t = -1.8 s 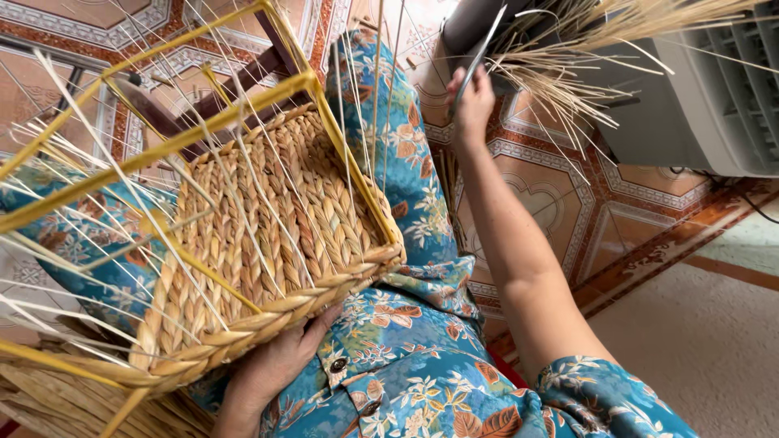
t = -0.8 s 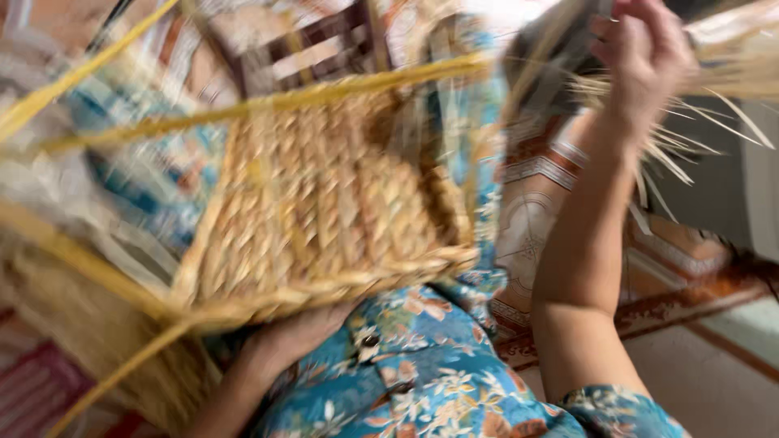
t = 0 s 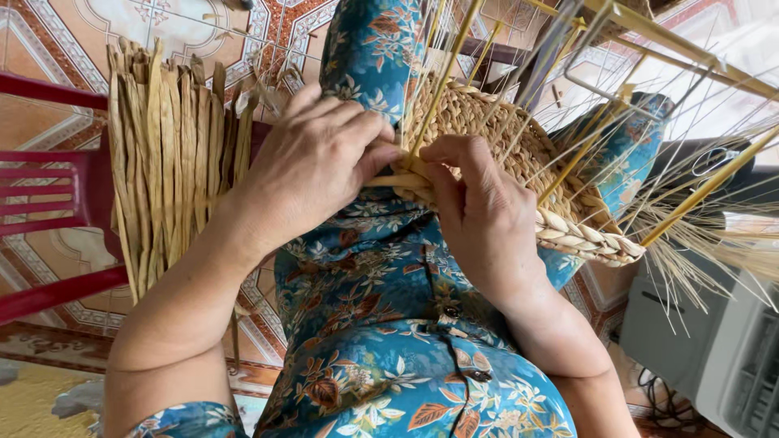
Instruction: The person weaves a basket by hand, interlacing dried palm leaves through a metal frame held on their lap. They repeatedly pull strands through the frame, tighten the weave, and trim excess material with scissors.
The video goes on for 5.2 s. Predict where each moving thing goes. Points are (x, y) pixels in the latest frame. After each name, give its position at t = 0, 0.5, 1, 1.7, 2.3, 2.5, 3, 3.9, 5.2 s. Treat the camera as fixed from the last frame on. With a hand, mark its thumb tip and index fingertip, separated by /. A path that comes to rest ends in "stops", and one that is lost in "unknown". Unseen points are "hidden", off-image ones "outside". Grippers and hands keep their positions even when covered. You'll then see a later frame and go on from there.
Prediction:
woven basket with yellow metal frame: (511, 158) (513, 158) (531, 164) (503, 84) (437, 137) (432, 136) (416, 122) (445, 123) (418, 125)
thick pale dried leaf strand: (389, 181) (197, 112) (382, 139) (427, 242) (445, 288) (419, 267) (434, 269) (474, 286) (438, 288)
left hand: (391, 157)/(376, 142) (390, 187)/(395, 162) (401, 166)/(398, 155) outside (302, 135)/(284, 105) (320, 115)/(307, 81) (568, 183)/(573, 176) (475, 182)/(492, 169) unknown
right hand: (434, 169)/(438, 156) (443, 173)/(434, 161) (403, 172)/(416, 165) (756, 192)/outside (592, 205)/(594, 187) (588, 208)/(598, 189) (603, 181)/(607, 179) (617, 178)/(623, 173) (622, 186)/(630, 171)

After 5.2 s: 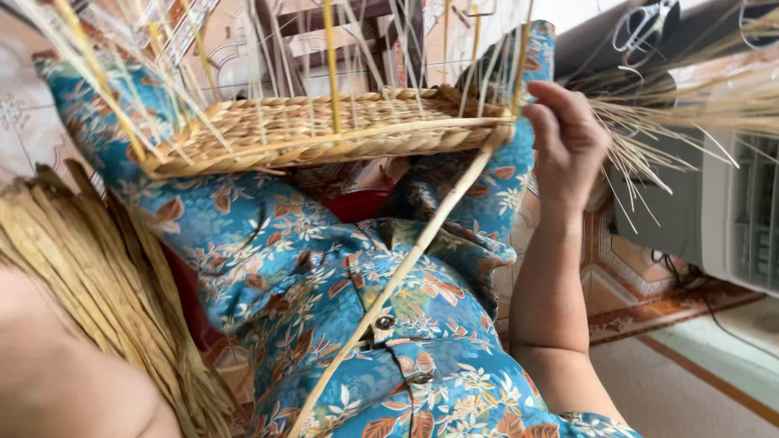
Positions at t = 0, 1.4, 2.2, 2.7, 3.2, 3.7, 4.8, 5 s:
woven basket with yellow metal frame: (329, 116) (303, 128) (295, 121) (302, 124) (307, 118) (314, 120) (309, 119) (306, 121)
thick pale dried leaf strand: (402, 270) (403, 289) (277, 121) (516, 72) (194, 128) (195, 114) (183, 115) (195, 126)
long tan dried leaf strand: hidden (244, 197) (193, 197) (236, 214) (428, 161) (236, 192) (335, 50) (262, 85)
right hand: (534, 102)/(535, 84) (492, 119)/(503, 126) (463, 135)/(466, 115) (476, 117)/(479, 118) (467, 116)/(470, 118) (472, 124)/(467, 108) (451, 125)/(449, 118) (449, 118)/(457, 117)

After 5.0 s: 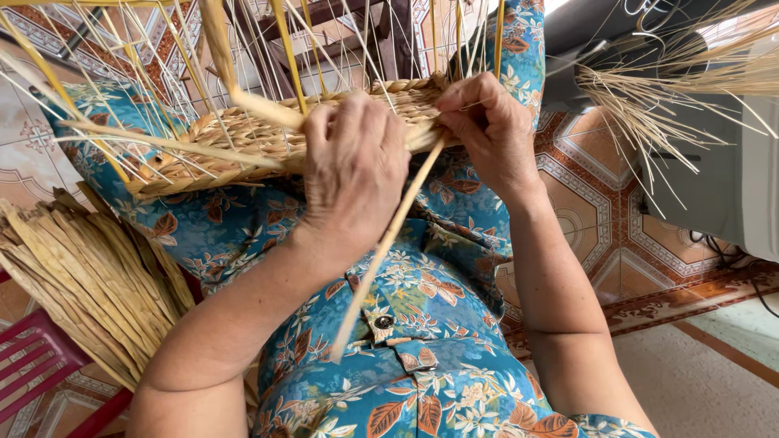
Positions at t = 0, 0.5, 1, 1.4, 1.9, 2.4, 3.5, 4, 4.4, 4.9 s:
woven basket with yellow metal frame: (292, 128) (313, 120) (306, 126) (279, 128) (307, 122) (305, 119) (305, 115) (298, 117) (308, 111) (325, 109)
thick pale dried leaf strand: (183, 146) (333, 202) (218, 249) (172, 80) (438, 47) (217, 177) (180, 149) (212, 195) (212, 232) (203, 269)
long tan dried leaf strand: (243, 97) (283, 179) (229, 177) (168, 202) (197, 252) (401, 166) (240, 80) (417, 42) (171, 147) (176, 200)
left hand: (399, 135)/(387, 120) (283, 158)/(267, 173) (416, 150)/(405, 129) (434, 148)/(412, 123) (440, 120)/(434, 128) (380, 137)/(371, 129) (389, 137)/(365, 122) (410, 105)/(396, 116) (373, 149)/(355, 97) (355, 154)/(333, 143)
right hand: (441, 110)/(449, 108) (442, 102)/(450, 102) (473, 89)/(471, 82) (422, 122)/(431, 113) (435, 105)/(431, 102) (415, 126)/(425, 119) (400, 119)/(408, 111) (416, 102)/(414, 102) (400, 122)/(394, 118) (397, 109)/(403, 106)

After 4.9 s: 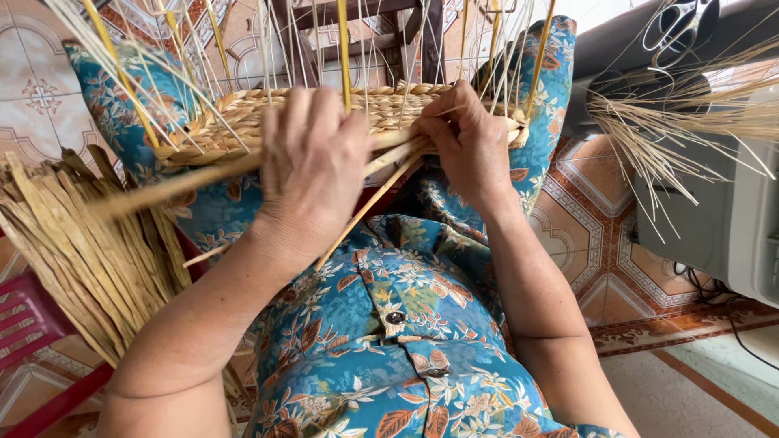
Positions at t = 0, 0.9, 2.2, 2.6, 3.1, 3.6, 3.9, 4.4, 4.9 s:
thick pale dried leaf strand: (213, 253) (324, 73) hidden hidden hidden hidden hidden hidden hidden
long tan dried leaf strand: (195, 180) (161, 184) (395, 174) (389, 170) (218, 208) (236, 211) (134, 138) (254, 140) (217, 207)
left hand: (377, 154)/(357, 141) (406, 143)/(393, 125) (385, 154)/(382, 137) (365, 150)/(358, 145) (372, 153)/(373, 142) (376, 140)/(378, 148) (392, 136)/(369, 119) (390, 131)/(402, 133) (350, 155)/(338, 128)
right hand: (422, 115)/(429, 113) (416, 127)/(417, 114) (417, 135)/(411, 129) (408, 121)/(420, 110) (412, 124)/(412, 107) (398, 130)/(398, 129) (395, 127)/(403, 121) (400, 116)/(397, 111) (390, 131)/(395, 118)

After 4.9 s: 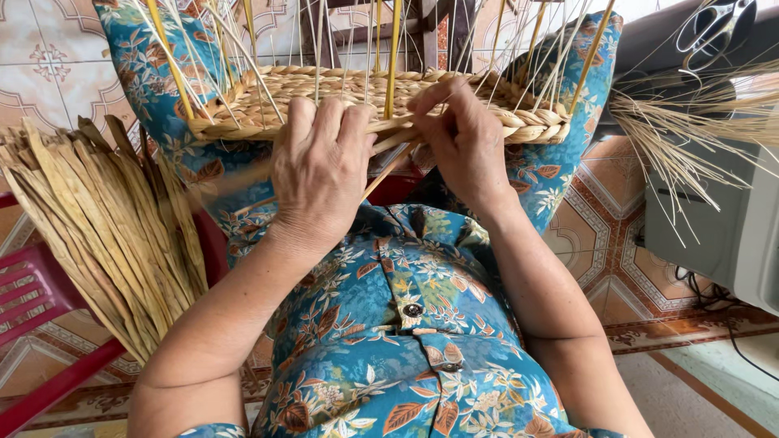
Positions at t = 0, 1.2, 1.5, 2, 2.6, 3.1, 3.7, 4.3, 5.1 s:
long tan dried leaf strand: (231, 183) (304, 174) (322, 171) (212, 265) (152, 203) (77, 124) (477, 152) (141, 122) (97, 97)
left hand: (370, 138)/(361, 109) (388, 108)/(394, 82) (394, 78)/(411, 33) (383, 86)/(393, 70) (399, 167)/(403, 105) (365, 114)/(347, 103) (410, 143)/(404, 128) (350, 142)/(325, 134) (382, 103)/(368, 103)
right hand: (413, 115)/(419, 102) (412, 90)/(425, 76) (395, 82)/(405, 76) (401, 88)/(399, 79) (446, 75)/(436, 47) (383, 112)/(382, 91) (397, 100)/(393, 93) (387, 92)/(394, 82) (379, 98)/(382, 86)

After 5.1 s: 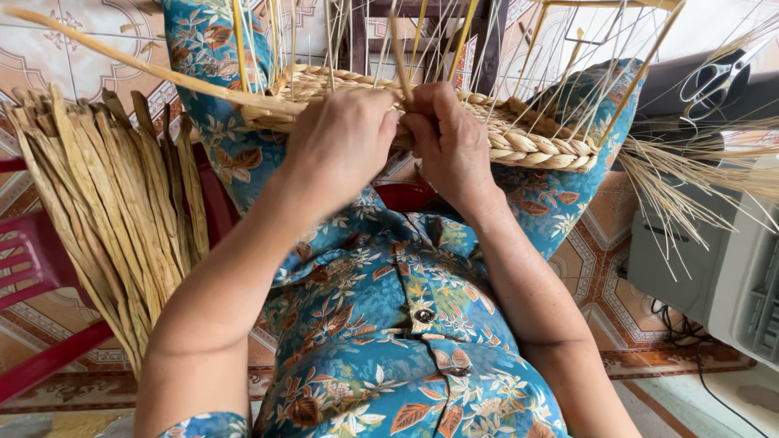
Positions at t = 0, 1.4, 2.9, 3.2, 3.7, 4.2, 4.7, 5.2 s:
woven basket with yellow metal frame: (420, 100) (433, 108) (440, 111) (452, 107) stops
long tan dried leaf strand: (164, 73) (304, 195) (304, 195) (210, 248) (219, 245) (204, 250) (157, 124) (490, 57)
tapered tan dried leaf strand: hidden hidden hidden (227, 204) (220, 166) (217, 188) (188, 210) (202, 235)
left hand: (410, 113)/(396, 111) (281, 92)/(274, 62) unknown
right hand: (407, 108)/(412, 98) (636, 102)/(631, 88) (612, 116)/(604, 106) (449, 124)/(455, 118) (445, 163)/(451, 157) (436, 97)/(441, 95) (402, 140)/(405, 122) (428, 114)/(429, 105)

